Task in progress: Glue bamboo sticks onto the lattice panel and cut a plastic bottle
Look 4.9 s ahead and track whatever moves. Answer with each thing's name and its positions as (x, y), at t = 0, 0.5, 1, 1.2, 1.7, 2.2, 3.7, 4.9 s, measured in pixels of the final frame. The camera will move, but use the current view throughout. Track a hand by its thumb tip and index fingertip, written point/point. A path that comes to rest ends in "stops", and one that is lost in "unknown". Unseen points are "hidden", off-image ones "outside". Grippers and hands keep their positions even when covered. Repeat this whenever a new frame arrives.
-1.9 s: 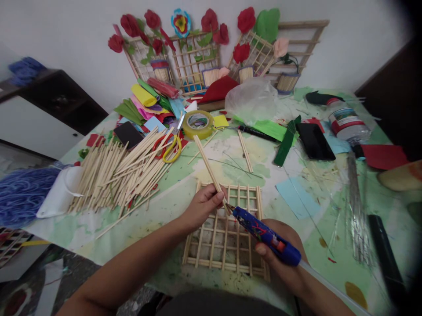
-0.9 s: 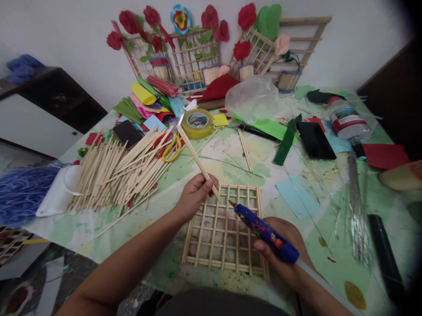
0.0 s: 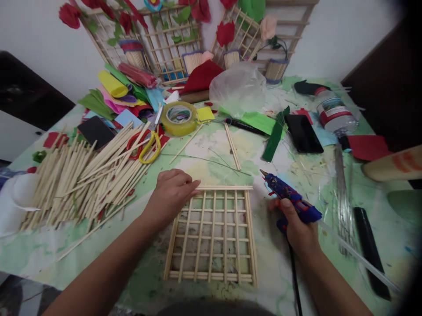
blue hot glue gun: (291, 198) (293, 197) (290, 197) (290, 197) (293, 195) hidden (278, 195) (277, 193)
left hand: (200, 191)/(199, 185) (200, 191)/(200, 185) (201, 189)/(202, 184) (201, 189)/(202, 183) (172, 171)/(176, 169) (180, 191)/(184, 182) (211, 213)/(218, 191) (209, 211)/(216, 191)
right hand: (280, 200)/(275, 209) (285, 201)/(273, 202) (282, 201)/(272, 202) (281, 201)/(271, 202) (285, 197)/(277, 200) unknown

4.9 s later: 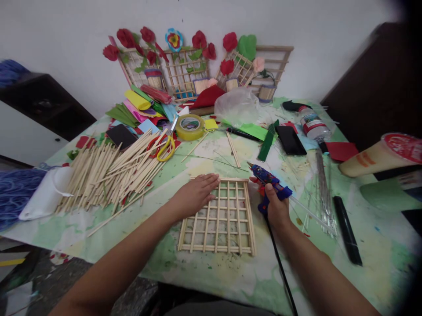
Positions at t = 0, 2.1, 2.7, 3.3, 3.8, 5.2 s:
blue hot glue gun: (269, 182) hidden (280, 181) (275, 182) (272, 184) (266, 193)
bamboo lattice panel: (218, 216) (233, 184) (213, 172) stops
pair of bamboo sticks: (223, 179) (237, 151) (215, 144) (214, 147) stops
pair of bamboo sticks: (233, 149) (233, 149) (233, 149) (233, 149) (233, 149) (216, 204)
left hand: (215, 197)/(221, 182) (206, 168)/(205, 171) (190, 163)/(184, 169) (200, 147)/(196, 152) (233, 142)/(232, 147) (228, 198)/(225, 193)

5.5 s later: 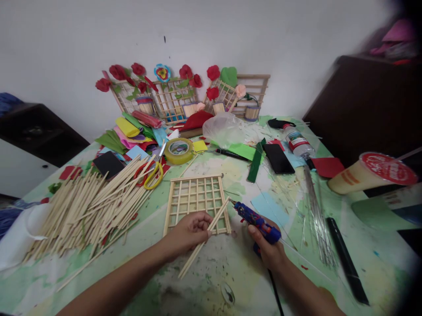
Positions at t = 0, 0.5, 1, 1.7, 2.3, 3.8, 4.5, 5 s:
blue hot glue gun: (256, 221) (256, 221) (254, 223) (255, 221) (254, 222) (239, 255) (233, 262) (232, 259)
pair of bamboo sticks: (204, 238) (204, 237) (204, 236) (205, 235) (204, 235) (179, 219) (185, 230) (186, 234)
left hand: (214, 235)/(213, 227) (214, 235)/(213, 228) (213, 235)/(213, 228) (213, 237)/(213, 229) (213, 237)/(213, 228) (192, 199)/(192, 194) (197, 206)/(197, 199) (199, 209)/(198, 201)
right hand: (249, 226)/(246, 227) (249, 224)/(248, 228) (247, 227)/(244, 234) (248, 225)/(247, 230) (247, 226)/(245, 232) (238, 277)/(237, 263) (226, 276)/(239, 273) (225, 270)/(238, 271)

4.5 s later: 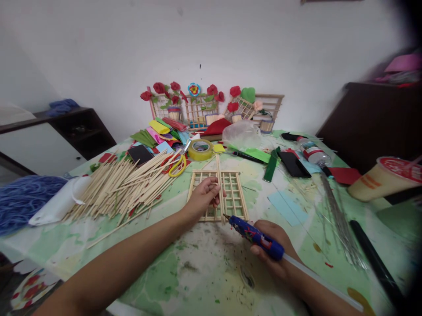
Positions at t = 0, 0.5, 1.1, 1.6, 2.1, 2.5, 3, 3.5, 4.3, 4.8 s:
blue hot glue gun: (256, 236) (255, 235) (254, 237) (254, 238) (252, 240) (252, 240) (261, 232) (284, 199) stops
pair of bamboo sticks: (220, 188) (222, 190) (219, 187) (220, 188) (217, 186) (218, 186) (205, 168) (217, 196) (223, 214) (223, 215)
left hand: (223, 185)/(220, 183) (224, 186)/(221, 184) (223, 183)/(219, 181) (223, 184)/(220, 182) (220, 181)/(218, 179) (221, 182)/(218, 180) (207, 170)/(205, 168) (207, 198)/(212, 194) (216, 214)/(217, 214) (217, 216)/(218, 215)
right hand: (251, 245)/(262, 248) (248, 242)/(261, 248) (247, 244)/(261, 250) (246, 245)/(259, 250) (245, 249)/(259, 254) (245, 249)/(259, 253) (255, 237)/(263, 242) (283, 198)/(278, 211) stops

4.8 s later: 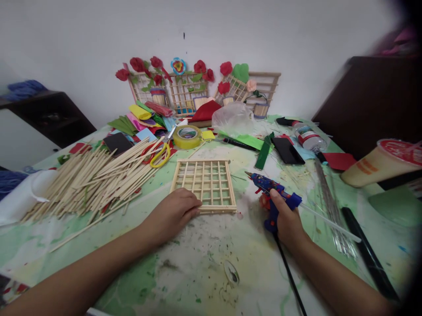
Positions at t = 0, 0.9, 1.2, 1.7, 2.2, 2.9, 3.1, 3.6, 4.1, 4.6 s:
blue hot glue gun: (273, 190) (273, 192) (271, 193) (270, 192) (265, 195) (269, 194) (270, 194) (270, 193) (270, 195) (273, 196)
pair of bamboo sticks: (207, 208) (199, 211) (199, 211) (200, 210) stops
left hand: (201, 210)/(203, 208) (157, 206)/(156, 205) (157, 215)/(159, 213) (160, 217)/(161, 216) (162, 216)/(160, 217) (205, 219)/(214, 190) (219, 237)/(226, 203) (220, 236)/(225, 202) (213, 193)/(217, 168) (217, 166)/(215, 153)
right hand: (271, 190)/(267, 204) (270, 191)/(266, 201) (268, 191)/(265, 202) (267, 193)/(264, 203) (263, 197)/(253, 205) (267, 194)/(258, 205) stops

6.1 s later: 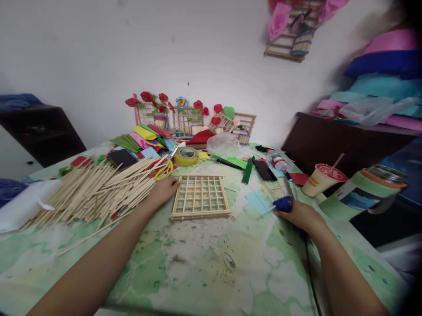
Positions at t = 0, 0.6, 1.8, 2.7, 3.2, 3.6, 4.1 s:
blue hot glue gun: (284, 205) (291, 212) stops
bamboo lattice panel: (200, 196) (204, 196) (210, 180) (217, 175) (217, 182) (218, 179) (217, 177)
pair of bamboo sticks: (201, 176) (203, 176) (211, 158) (223, 148) (220, 156) stops
pair of bamboo sticks: (200, 214) (204, 214) (208, 201) (213, 201) (214, 205) (215, 202) (214, 199)
left hand: (183, 181)/(180, 187) (182, 182)/(182, 186) (189, 161)/(187, 156) (198, 140)/(198, 148) (199, 150)/(199, 156) (199, 150)/(199, 154) (198, 150)/(198, 152)
right hand: (279, 211)/(292, 213) (220, 189)/(227, 195) (233, 162)/(234, 161) (248, 152)/(245, 159) (245, 156)/(244, 164) stops

